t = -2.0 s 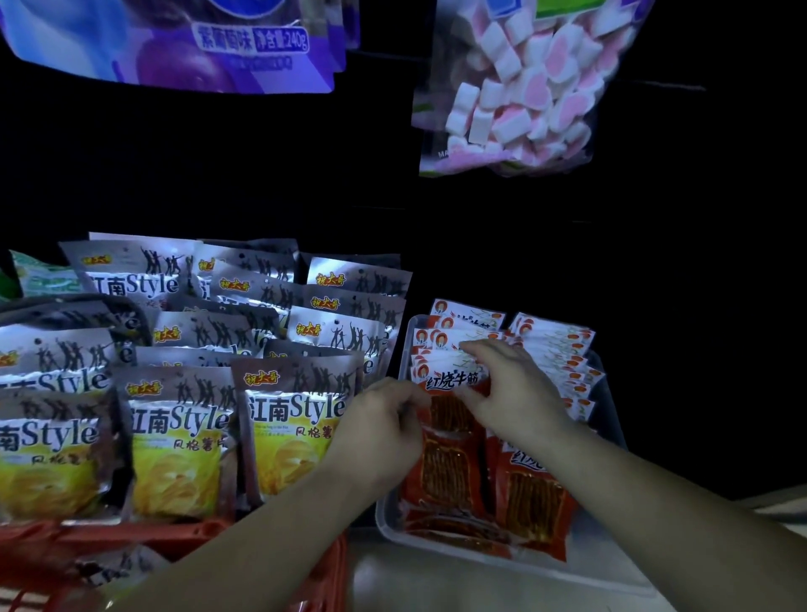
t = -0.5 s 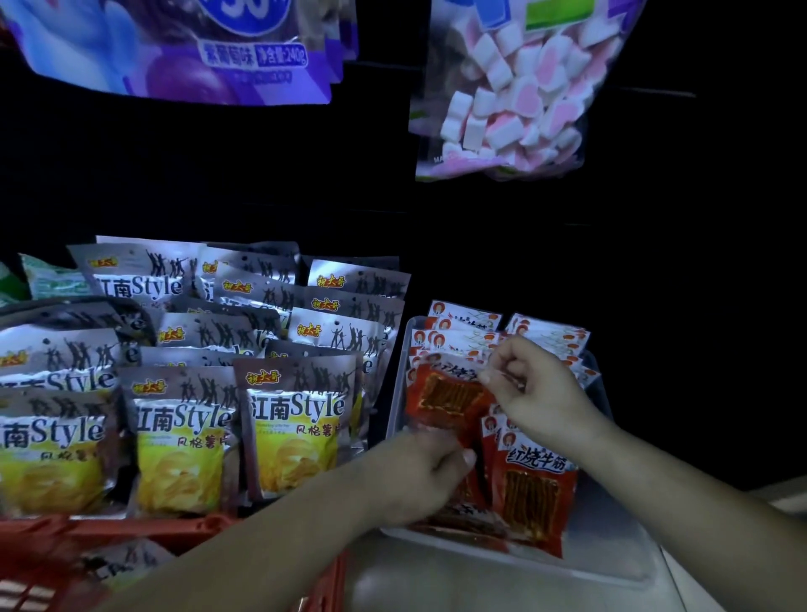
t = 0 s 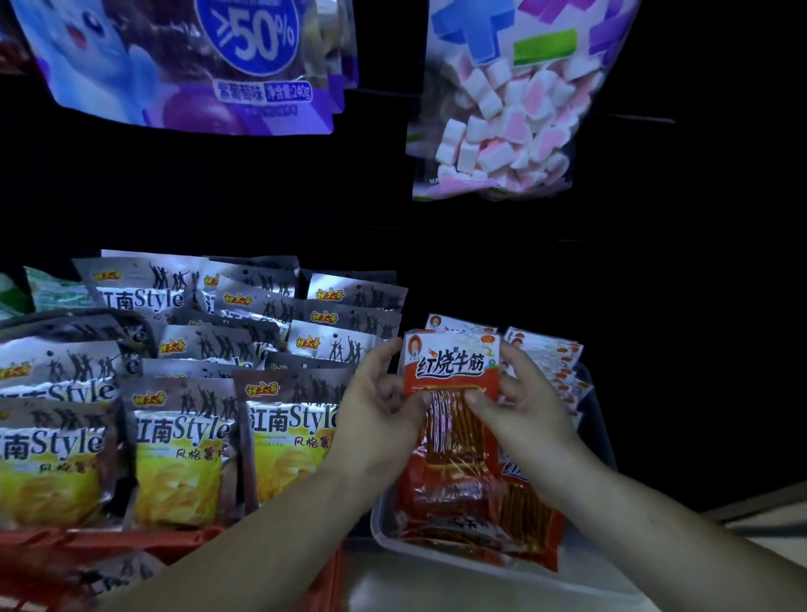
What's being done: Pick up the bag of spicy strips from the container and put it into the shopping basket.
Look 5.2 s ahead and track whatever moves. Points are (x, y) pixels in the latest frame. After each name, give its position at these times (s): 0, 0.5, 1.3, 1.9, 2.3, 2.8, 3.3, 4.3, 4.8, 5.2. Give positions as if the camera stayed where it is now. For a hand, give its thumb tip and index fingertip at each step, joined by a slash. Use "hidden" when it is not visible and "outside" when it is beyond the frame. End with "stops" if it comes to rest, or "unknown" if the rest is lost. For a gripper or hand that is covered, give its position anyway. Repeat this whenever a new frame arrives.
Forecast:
red and white bag of spicy strips: (450, 416) (443, 404) (453, 420) (444, 402) (460, 410) (443, 431) (439, 417) (456, 422) (434, 439) (435, 420)
left hand: (427, 393)/(404, 341) (420, 420)/(391, 360) (420, 418)/(411, 363) (411, 412)/(408, 365) (447, 442)/(461, 411) (411, 440)/(445, 423) (445, 466)/(461, 461) (425, 394)/(412, 366) (397, 435)/(380, 346) (417, 510)/(366, 358)
right hand: (465, 388)/(484, 338) (478, 419)/(469, 375) (471, 413)/(480, 354) (466, 399)/(474, 379) (469, 383)/(471, 363) (492, 476)/(450, 459) (446, 389)/(448, 351) (478, 355)/(488, 334) (485, 366)/(518, 291) (491, 428)/(562, 273)

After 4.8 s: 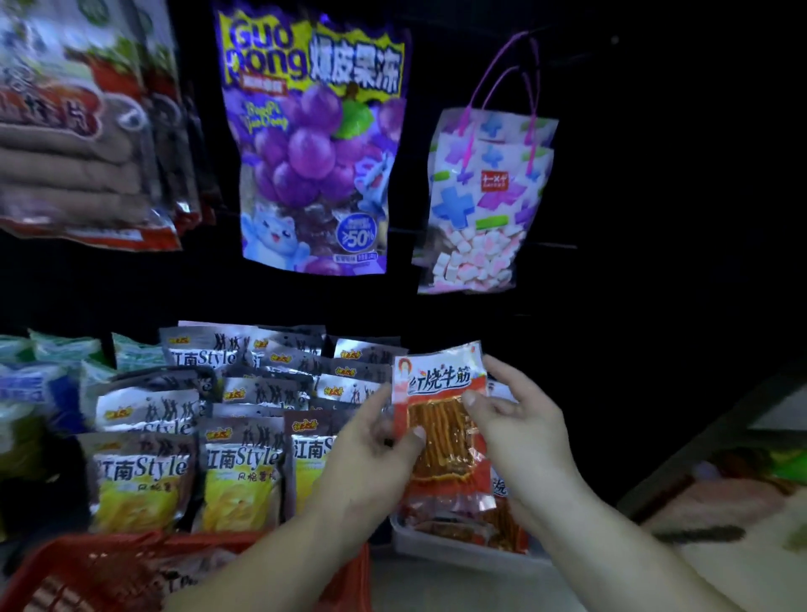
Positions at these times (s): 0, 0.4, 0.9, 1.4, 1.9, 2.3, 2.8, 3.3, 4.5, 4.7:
red and white bag of spicy strips: (443, 427) (444, 414) (438, 411) (435, 415) (462, 444) (453, 439) (436, 446) (440, 446) (440, 424) (448, 439)
left hand: (424, 426)/(416, 382) (438, 454)/(415, 385) (423, 424)/(414, 360) (426, 443)/(399, 363) (447, 459)/(450, 418) (405, 435)/(419, 436) (398, 458)/(415, 457) (403, 469)/(423, 467) (420, 428)/(417, 410) (425, 434)/(419, 403)
right hand: (466, 391)/(479, 355) (469, 419)/(497, 347) (465, 411)/(482, 358) (472, 410)/(478, 376) (487, 421)/(488, 399) (463, 403)/(472, 403) (447, 496)/(434, 482) (436, 453)/(435, 482) (444, 406)/(445, 397) (453, 397)/(468, 361)

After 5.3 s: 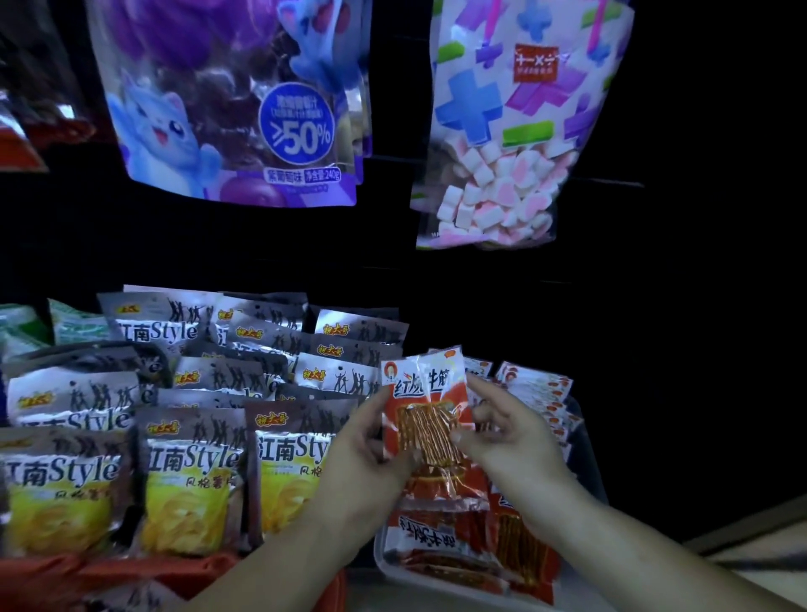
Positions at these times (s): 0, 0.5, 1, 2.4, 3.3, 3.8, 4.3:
red and white bag of spicy strips: (430, 429) (429, 415) (427, 423) (440, 449) (440, 440) (471, 456) (504, 430)
left hand: (421, 453)/(391, 381) (425, 457)/(397, 370) (423, 418)/(424, 379) (389, 460)/(412, 445) (421, 486)/(444, 465) (454, 426)/(439, 379) (509, 469)/(484, 381)
right hand: (454, 432)/(466, 372) (454, 439)/(464, 362) (445, 410)/(456, 356) (469, 498)/(434, 485) (456, 409)/(450, 403) (492, 392)/(498, 368) (524, 418)/(552, 376)

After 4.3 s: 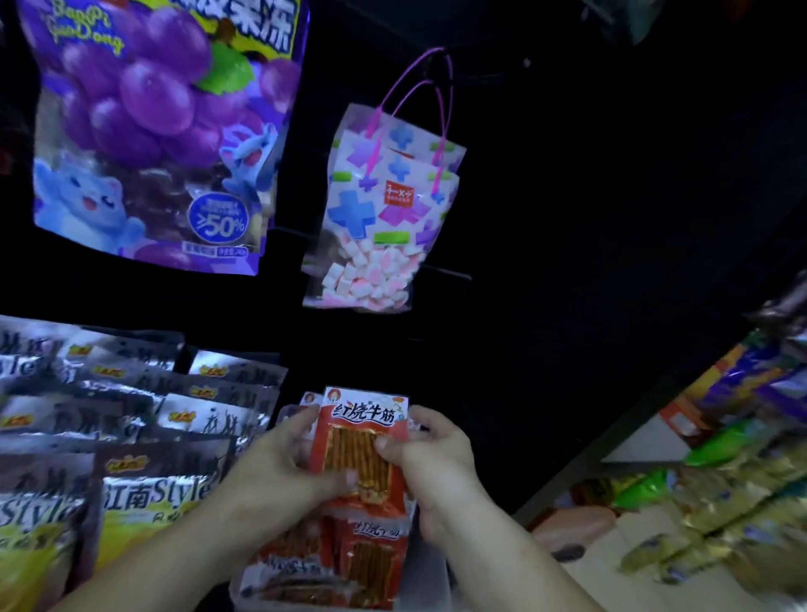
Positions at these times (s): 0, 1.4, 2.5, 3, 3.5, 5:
red and white bag of spicy strips: (359, 454) (336, 438) (308, 477) (315, 482) (312, 447) (308, 448)
left hand: (358, 481)/(348, 416) (325, 459)/(295, 385) (273, 485)/(298, 473) (282, 494)/(303, 483) (292, 456)/(287, 402) (293, 451)/(303, 416)
right hand: (376, 444)/(400, 413) (363, 452)/(385, 394) (308, 472)/(304, 465) (317, 456)/(324, 441) (317, 428)/(328, 427) (337, 444)/(337, 402)

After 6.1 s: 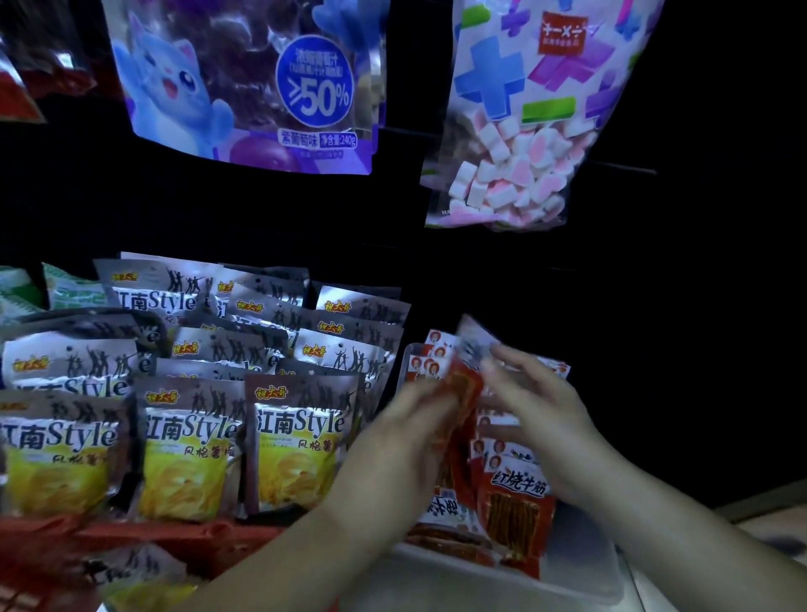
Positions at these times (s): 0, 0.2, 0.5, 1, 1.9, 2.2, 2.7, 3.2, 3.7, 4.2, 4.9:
red and white bag of spicy strips: (462, 389) (468, 404) (447, 408) (447, 405) (459, 408) (447, 401) (441, 389) (434, 389) (454, 402) (444, 407) (441, 405)
left hand: (432, 436)/(471, 394) (446, 488)/(470, 495) (396, 439)/(417, 439) (407, 425)/(431, 413) (432, 413)/(427, 375) (431, 416)/(404, 340) (426, 420)/(402, 344) (425, 410)/(411, 341) (433, 435)/(444, 375) (397, 435)/(414, 406) (402, 421)/(418, 407)
right hand: (480, 373)/(484, 346) (479, 377)/(494, 345) (448, 430)/(439, 422) (451, 387)/(461, 355) (490, 367)/(499, 331) (471, 407)/(496, 345) (458, 413)/(475, 349) (455, 398)/(479, 341) (464, 357)/(457, 344) (433, 459)/(424, 444) (452, 392)/(460, 364)

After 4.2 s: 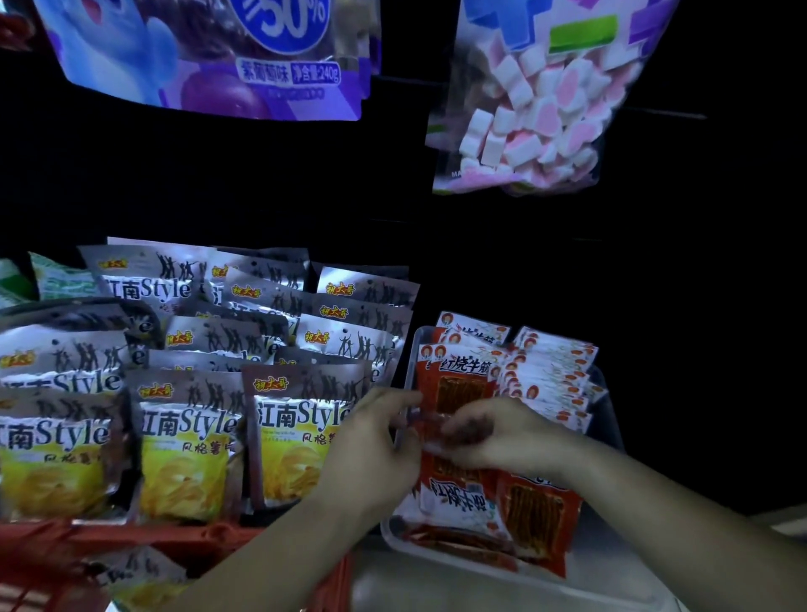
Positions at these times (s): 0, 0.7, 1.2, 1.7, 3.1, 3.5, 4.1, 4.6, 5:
red and white bag of spicy strips: (459, 397) (455, 392) (460, 350) (447, 404) (413, 400) (448, 432) (504, 415) (441, 392) (447, 392)
left hand: (407, 429)/(425, 397) (413, 413)/(430, 398) (414, 396)/(425, 361) (420, 402)/(392, 306) (435, 413)/(435, 368) (431, 440)/(370, 301) (457, 527)/(498, 545) (405, 422)/(426, 408) (413, 405)/(431, 388)
right hand: (448, 454)/(438, 438) (467, 379)/(475, 348) (482, 332)/(478, 329) (469, 375)/(500, 297) (431, 526)/(408, 422) (478, 448)/(514, 332) (508, 391)/(527, 359) (462, 392)/(448, 382) (489, 362)/(486, 343)

